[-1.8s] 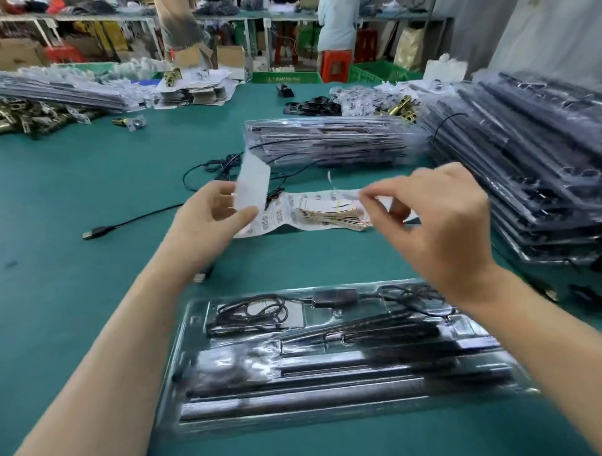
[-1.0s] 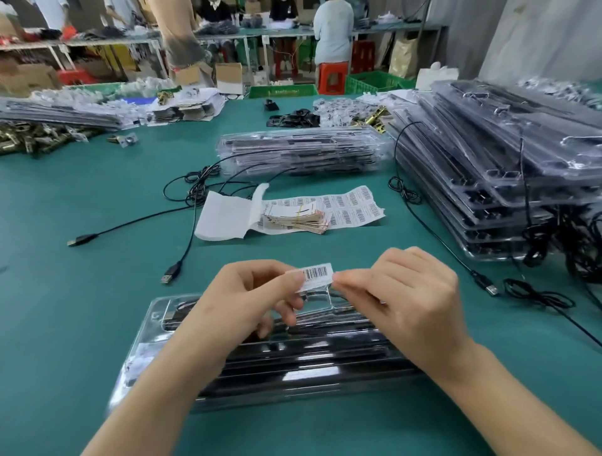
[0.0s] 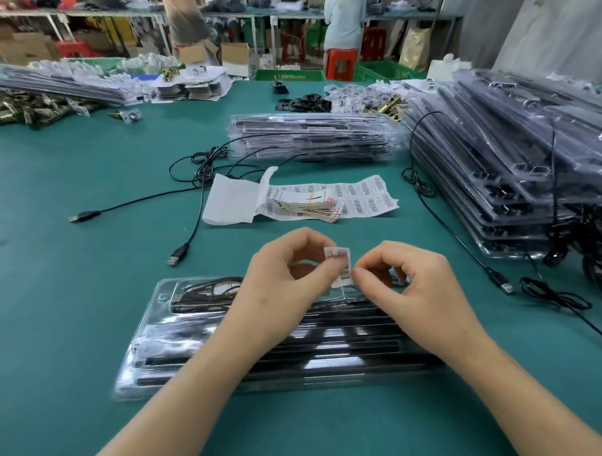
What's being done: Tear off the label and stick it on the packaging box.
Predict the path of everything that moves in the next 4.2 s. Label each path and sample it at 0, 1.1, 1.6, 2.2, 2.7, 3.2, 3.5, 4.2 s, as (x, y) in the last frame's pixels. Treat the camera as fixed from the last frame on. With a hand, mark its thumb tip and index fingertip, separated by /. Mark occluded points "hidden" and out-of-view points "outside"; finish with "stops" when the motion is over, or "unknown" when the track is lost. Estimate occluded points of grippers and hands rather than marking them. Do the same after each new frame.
small white barcode label: (339, 266) (374, 273) (375, 278) (378, 276) (387, 261) (380, 284) (378, 282) (374, 282)
left hand: (342, 260)/(337, 263) (345, 293)/(351, 273) (343, 301)/(356, 285) (343, 300)/(356, 282) (343, 296)/(348, 278) (343, 291)/(338, 268) (342, 298)/(330, 289) (349, 299)/(359, 284)
right hand: (354, 275)/(359, 284) (396, 261)/(396, 279) (400, 263)/(400, 288) (399, 266)/(393, 281) (383, 240)/(375, 248) (367, 263)/(362, 273) (360, 266)/(355, 273) (346, 278)/(348, 278)

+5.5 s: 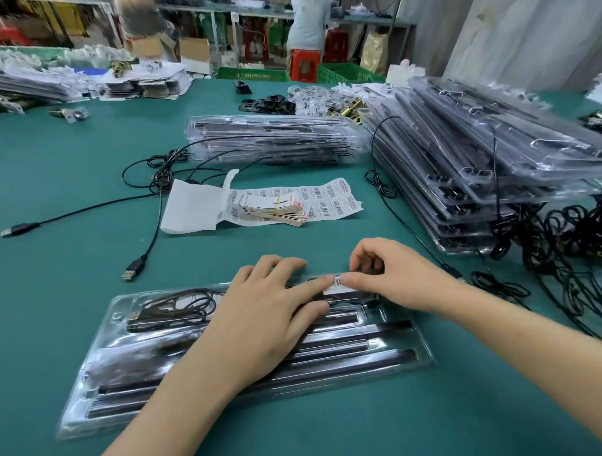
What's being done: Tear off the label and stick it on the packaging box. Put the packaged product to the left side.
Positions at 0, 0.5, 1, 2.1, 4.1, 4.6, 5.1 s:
small white barcode label: (340, 281) (336, 287) (341, 285) (357, 292) (75, 246) (94, 244) (94, 244)
clear plastic package of black rods: (246, 348) (246, 348) (263, 337) (263, 340) (44, 231) (66, 226) (66, 226)
left hand: (323, 296)/(335, 269) (314, 297)/(317, 267) (168, 306)/(176, 274) (112, 283)/(130, 256) unknown
right hand: (338, 277)/(353, 274) (339, 278)/(351, 273) (344, 304)/(348, 274) (370, 284)/(371, 291) (69, 276)/(64, 294) unknown

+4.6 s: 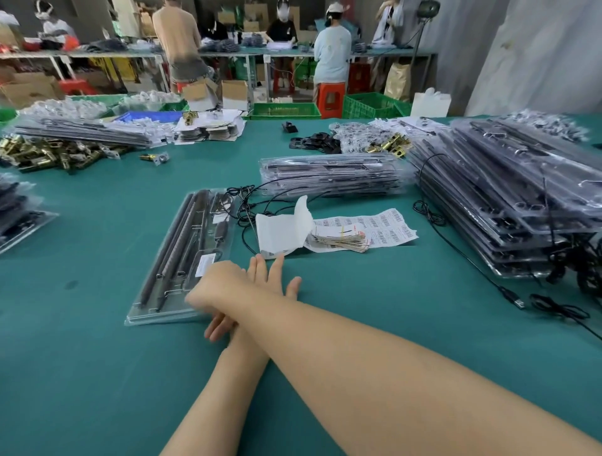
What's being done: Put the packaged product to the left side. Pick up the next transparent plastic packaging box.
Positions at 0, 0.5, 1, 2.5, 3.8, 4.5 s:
clear plastic package of black rods: (335, 166) (335, 166) (335, 166) (344, 164) (396, 291) (397, 306)
black USB data cable: (245, 212) (245, 212) (245, 212) (245, 212) (250, 341) (261, 338)

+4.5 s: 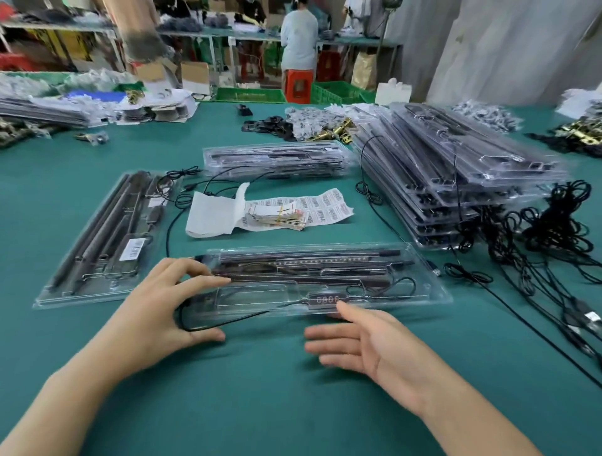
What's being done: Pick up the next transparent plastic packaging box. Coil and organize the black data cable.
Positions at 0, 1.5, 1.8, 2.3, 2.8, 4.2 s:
clear plastic package of black rods: (320, 277) (334, 283) stops
black USB data cable: (188, 315) (175, 312) (158, 313) (157, 305) (197, 257) (272, 269)
left hand: (225, 337)/(230, 286) (186, 332)/(193, 303) (171, 327)/(180, 315) (198, 304)/(182, 308) (211, 254)/(209, 252) (273, 271)/(286, 262)
right hand: (336, 303)/(325, 316) (325, 317)/(327, 297) (322, 325)/(327, 298) (324, 323)/(328, 298) (324, 324)/(328, 298) (294, 278)/(278, 286)

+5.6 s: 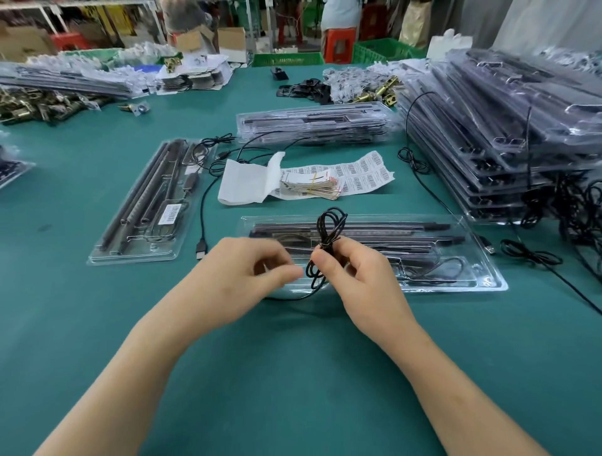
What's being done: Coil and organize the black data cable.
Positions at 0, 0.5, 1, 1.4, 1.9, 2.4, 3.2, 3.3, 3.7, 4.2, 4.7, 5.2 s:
black USB data cable: (325, 244) (326, 244) (310, 278) (316, 247) (317, 263) (305, 249) (312, 248) (310, 250) (296, 277) (268, 314) (271, 327) (265, 314)
left hand: (300, 271)/(291, 276) (285, 301)/(273, 307) (334, 274)/(332, 270) (297, 247)/(307, 254) (312, 266)/(286, 272) (307, 237)/(311, 239) (322, 264)/(308, 257) (323, 267)/(297, 255) (298, 288)/(293, 273) (271, 312)/(274, 291) (271, 318)/(271, 306) (262, 304)/(264, 301)
right hand: (317, 251)/(318, 268) (319, 256)/(325, 272) (297, 283)/(302, 284) (314, 262)/(310, 262) (307, 268)/(305, 258) (308, 269)/(309, 257) (325, 263)/(312, 242) (323, 268)/(312, 246) (305, 284)/(307, 270) (289, 331)/(289, 312) (267, 339)/(281, 316) (294, 297)/(286, 295)

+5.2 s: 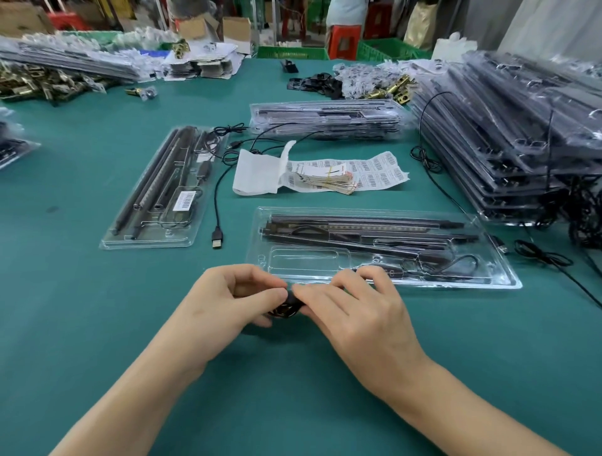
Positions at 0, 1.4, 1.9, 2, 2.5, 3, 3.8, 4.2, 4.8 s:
black USB data cable: (287, 304) (286, 286) (284, 284) (283, 285) (282, 280) (281, 277) (295, 276) (296, 274) (301, 274)
left hand: (284, 293)/(287, 290) (273, 275)/(260, 272) (272, 272)/(259, 272) (270, 272)/(260, 273) (271, 271)/(258, 273) (271, 269)/(259, 270) (277, 269)/(257, 271) (282, 276)/(259, 274) (271, 271)/(260, 272)
right hand: (316, 287)/(309, 286) (306, 263)/(311, 274) (308, 263)/(309, 278) (310, 261)/(309, 277) (315, 268)/(313, 282) (302, 261)/(312, 274) (319, 282)/(311, 265) (318, 273)/(317, 267) (336, 273)/(323, 260)

